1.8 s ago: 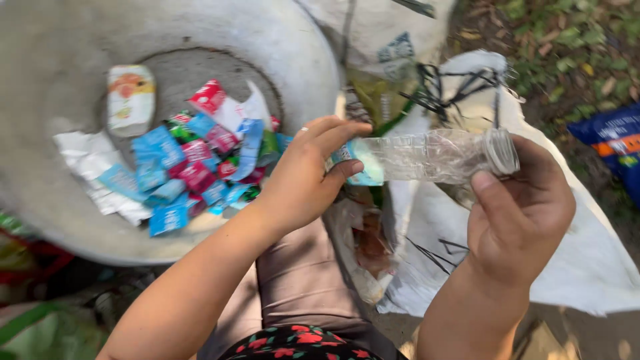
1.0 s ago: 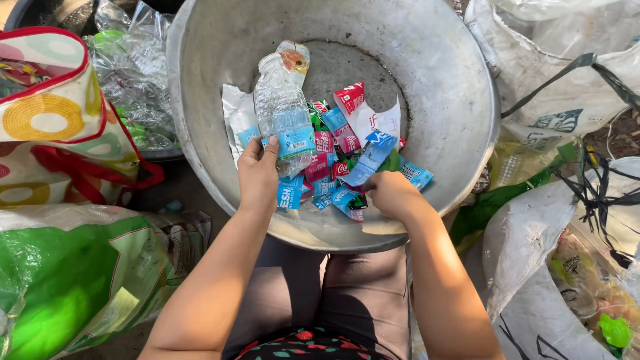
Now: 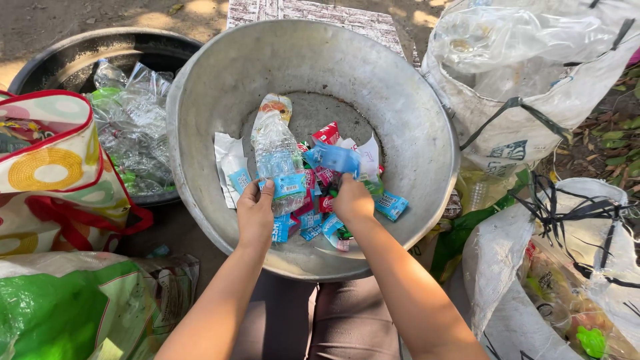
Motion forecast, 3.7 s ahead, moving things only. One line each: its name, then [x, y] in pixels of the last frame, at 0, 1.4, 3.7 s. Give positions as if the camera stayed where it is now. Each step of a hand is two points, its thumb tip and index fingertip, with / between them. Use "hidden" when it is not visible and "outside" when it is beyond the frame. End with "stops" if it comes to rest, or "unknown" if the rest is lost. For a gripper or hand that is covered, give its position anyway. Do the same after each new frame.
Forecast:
clear plastic bottle: [278, 162] [305, 173] [306, 184]
light blue bottle label: [287, 186] [312, 213] [300, 215]
left hand: [269, 181]/[268, 177] [296, 198]/[290, 190] [287, 198]/[280, 188]
right hand: [335, 200]/[345, 188] [343, 224]/[347, 216] unknown

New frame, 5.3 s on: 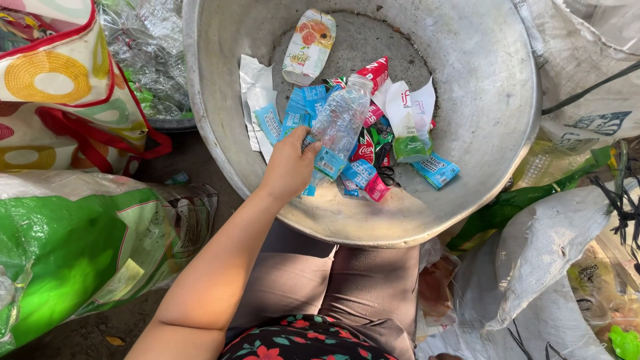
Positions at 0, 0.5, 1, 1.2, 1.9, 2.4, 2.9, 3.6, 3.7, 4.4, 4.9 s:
clear plastic bottle: [341, 124] [359, 110] [354, 101] [351, 98] [314, 77] [335, 80] [354, 90] [347, 81] [347, 81] [357, 84] [360, 88]
light blue bottle label: [329, 162] [349, 148] [347, 139] [344, 133] [324, 111] [337, 117] [347, 122] [343, 116] [343, 116] [348, 121] [349, 124]
black scissors: [386, 168] [378, 158] [392, 164] [437, 130] [346, 182] [348, 182] [352, 174] [349, 175] [350, 175] [353, 168] [355, 168]
left hand: [315, 140]/[313, 132] [339, 124]/[331, 115] [334, 122]/[324, 111] [332, 121]/[325, 112] [307, 101]/[306, 96] [326, 105]/[319, 95] [339, 128]/[330, 97] [333, 123]/[321, 92] [332, 124]/[321, 92] [339, 129]/[330, 94] [342, 132]/[335, 97]

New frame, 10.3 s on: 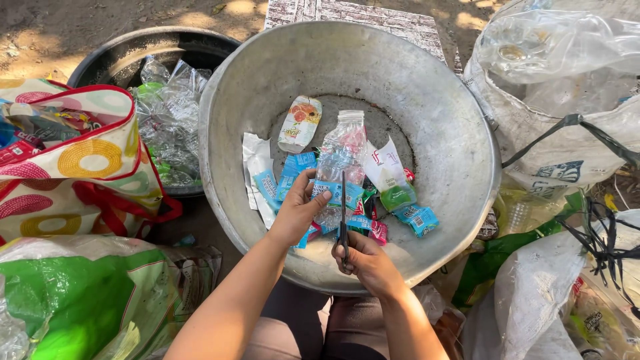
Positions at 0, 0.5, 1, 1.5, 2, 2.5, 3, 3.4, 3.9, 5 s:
clear plastic bottle: [340, 168] [311, 160] [310, 160] [336, 173] [344, 177] [364, 172] stops
light blue bottle label: [336, 194] [307, 180] [308, 179] [325, 199] [333, 206] [312, 191] [299, 170] stops
black scissors: [343, 226] [362, 223] [364, 217] hidden hidden hidden hidden hidden hidden hidden
left hand: [328, 195]/[324, 173] [314, 172]/[298, 159] [312, 175]/[297, 164] [327, 200]/[321, 179] [334, 203]/[327, 181] [309, 192]/[307, 178] [345, 213]/[343, 186] [348, 225]/[345, 189] [350, 222]/[346, 200] [347, 214]/[347, 205]
right hand: [340, 248]/[339, 250] [353, 226]/[352, 230] [368, 229]/[374, 232] [335, 215]/[361, 185] [352, 210]/[366, 193] [366, 204]/[383, 189] [366, 204]/[381, 187] [362, 208]/[380, 182] [349, 222]/[367, 186] [357, 211]/[362, 201]

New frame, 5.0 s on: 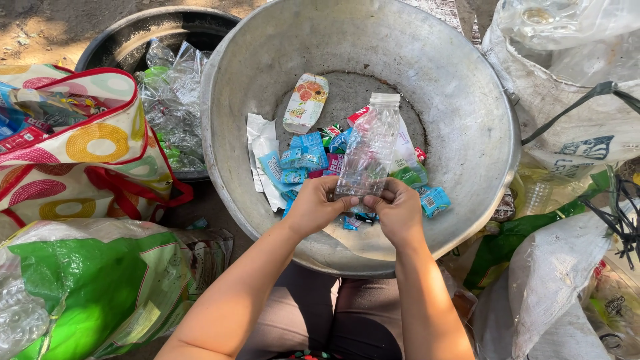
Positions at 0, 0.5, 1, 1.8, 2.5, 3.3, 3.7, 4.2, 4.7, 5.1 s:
clear plastic bottle: [370, 150] [370, 150] [375, 159] [372, 170] [365, 187] [354, 198] [358, 203] [350, 203] [350, 207] [343, 207]
left hand: [355, 198]/[355, 189] [354, 195]/[354, 195] [359, 191]/[356, 190] [357, 198]/[349, 200] [354, 200]/[345, 202] [357, 199]/[350, 195] [355, 201]/[347, 198] [356, 188]/[350, 173] [353, 189]/[347, 180] [345, 177]/[341, 172]
right hand: [366, 195]/[371, 185] [368, 193]/[371, 184] [367, 193]/[373, 188] [376, 189]/[381, 194] [371, 193]/[379, 195] [366, 191]/[375, 191] [367, 192]/[376, 194] [363, 191]/[367, 183] [359, 188]/[363, 194] [354, 189]/[357, 182]

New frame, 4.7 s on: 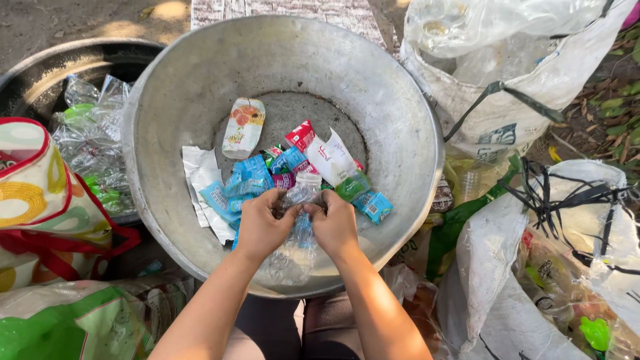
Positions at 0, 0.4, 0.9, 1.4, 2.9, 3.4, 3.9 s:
clear plastic bottle: [299, 225] [291, 226] [293, 226] [295, 226] [303, 185] [309, 180] [315, 165]
left hand: [298, 207]/[291, 199] [289, 197]/[286, 191] [297, 203]/[288, 196] [291, 198]/[284, 196] [287, 200]/[288, 200] [296, 202]/[293, 196] [301, 209]/[293, 187]
right hand: [305, 205]/[310, 209] [299, 207]/[302, 199] [302, 203]/[308, 211] [301, 207]/[302, 206] [301, 207]/[307, 208] [306, 210]/[313, 210] [301, 209]/[311, 194]

